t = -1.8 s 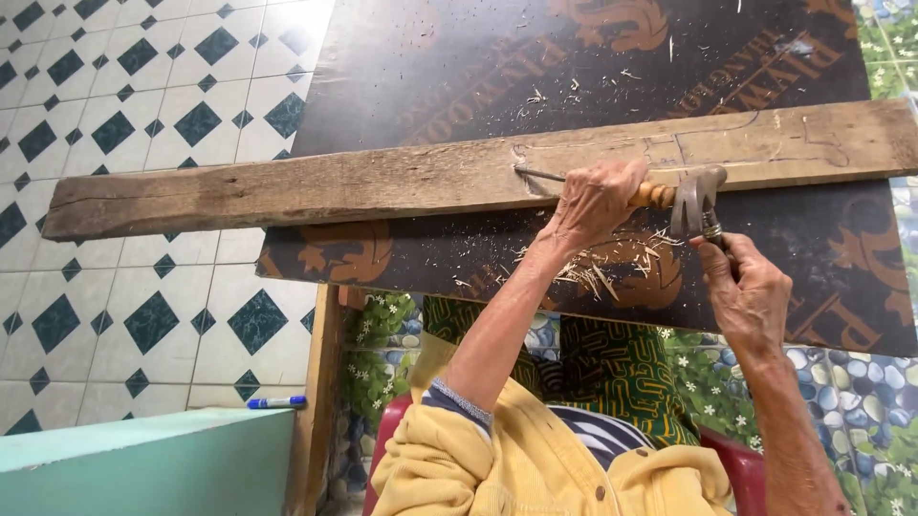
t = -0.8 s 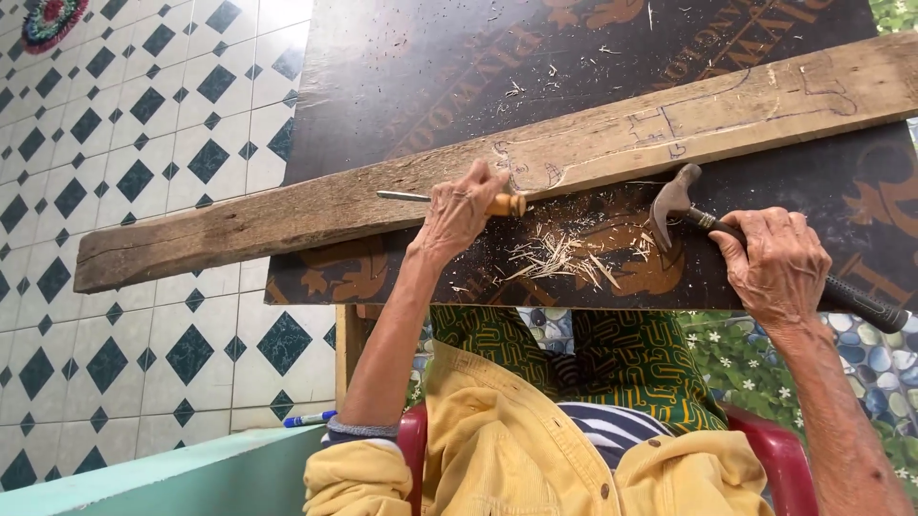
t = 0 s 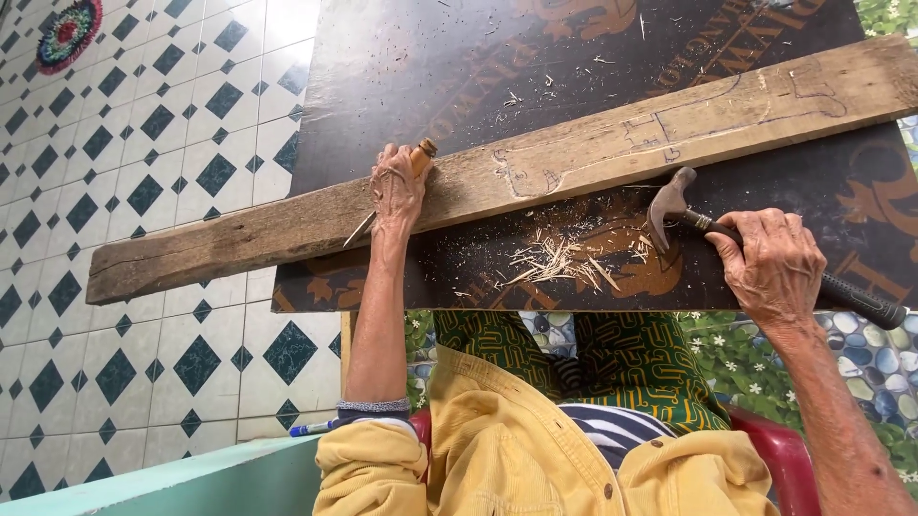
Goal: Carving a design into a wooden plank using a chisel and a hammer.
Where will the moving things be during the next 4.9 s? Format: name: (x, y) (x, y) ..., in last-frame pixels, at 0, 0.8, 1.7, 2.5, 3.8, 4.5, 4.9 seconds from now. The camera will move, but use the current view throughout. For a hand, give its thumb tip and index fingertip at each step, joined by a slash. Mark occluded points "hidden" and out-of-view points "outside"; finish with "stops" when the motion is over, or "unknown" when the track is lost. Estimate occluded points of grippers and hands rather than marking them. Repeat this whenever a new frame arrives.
wooden-handled chisel: (394, 188) (443, 140) (483, 124) (481, 138) (496, 127) (503, 138) (553, 173)
claw hammer with black grip: (767, 254) (765, 253) (765, 255) (764, 253) (643, 127) (702, 249) (681, 246)
left hand: (429, 161)/(409, 154) (444, 110)/(464, 106) (496, 91)/(505, 103) (514, 110)/(506, 117) (531, 111)/(512, 117) (538, 110)/(527, 97) (609, 180)/(589, 159)
right hand: (711, 231)/(729, 225) (711, 230)/(728, 223) (709, 228)/(726, 223) (708, 228)/(725, 223) (591, 113)/(593, 103) (640, 245)/(643, 227) (599, 173)/(593, 139)

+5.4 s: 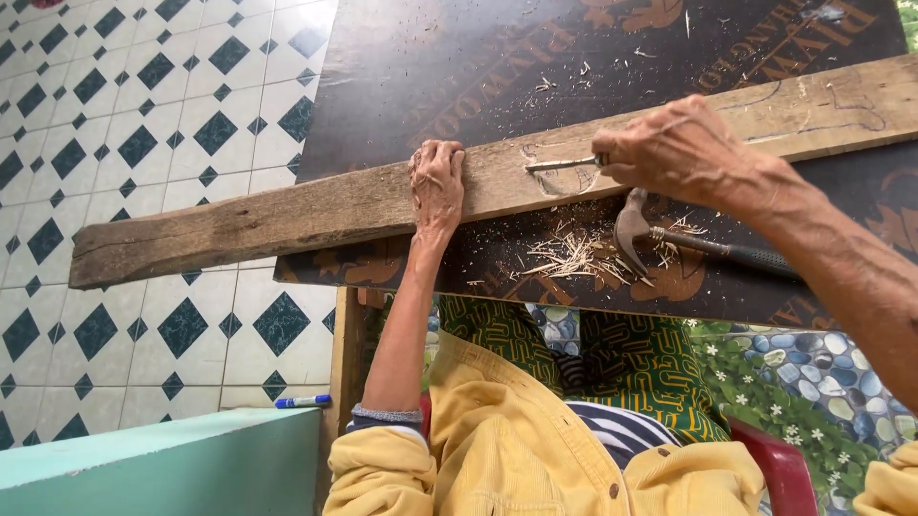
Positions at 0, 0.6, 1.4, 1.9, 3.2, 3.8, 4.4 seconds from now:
wooden-handled chisel: (602, 159) (606, 169) (600, 140) stops
right hand: (613, 164)/(609, 139) (613, 167)/(612, 167) (591, 147)/(597, 130) (526, 171)/(535, 167) (490, 248)/(482, 194) (563, 173)/(555, 181) (600, 136)/(591, 131)

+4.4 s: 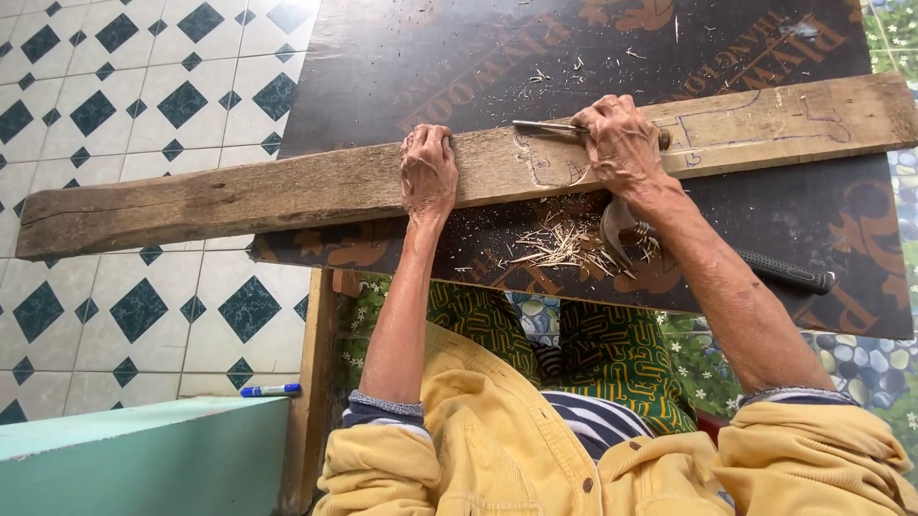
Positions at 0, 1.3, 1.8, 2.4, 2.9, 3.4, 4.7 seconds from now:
wooden-handled chisel: (591, 133) (575, 229) (623, 174) (642, 144) (591, 198) (578, 198) (579, 209)
left hand: (442, 140)/(449, 140) (452, 140)/(451, 141) (496, 216)/(470, 135) (507, 196)/(481, 122) (510, 192)/(481, 118) (512, 192)/(483, 117) (561, 212)/(580, 176)
right hand: (591, 132)/(583, 126) (564, 227)/(561, 195) (601, 190)/(616, 149) (617, 154)/(630, 135) (586, 208)/(577, 171) (577, 209)/(567, 178) (588, 173)/(595, 154)

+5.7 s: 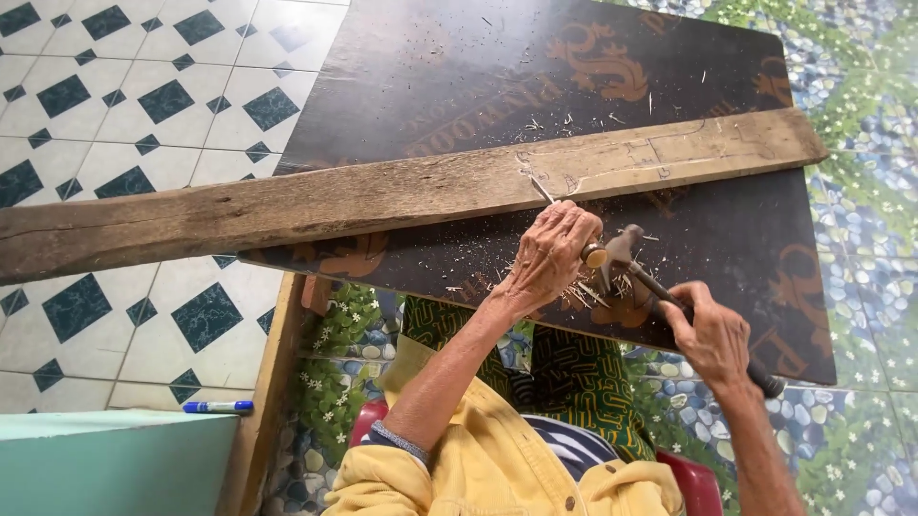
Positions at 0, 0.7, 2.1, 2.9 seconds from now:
claw hammer with black grip: (681, 311) (672, 316) (652, 309) (671, 315)
left hand: (582, 238)/(592, 233) (580, 234)/(593, 235) (570, 243)/(587, 237) (597, 227)/(601, 228)
right hand: (668, 307)/(677, 297) (651, 313)/(657, 305) (631, 307)/(639, 302) (654, 313)/(661, 306)

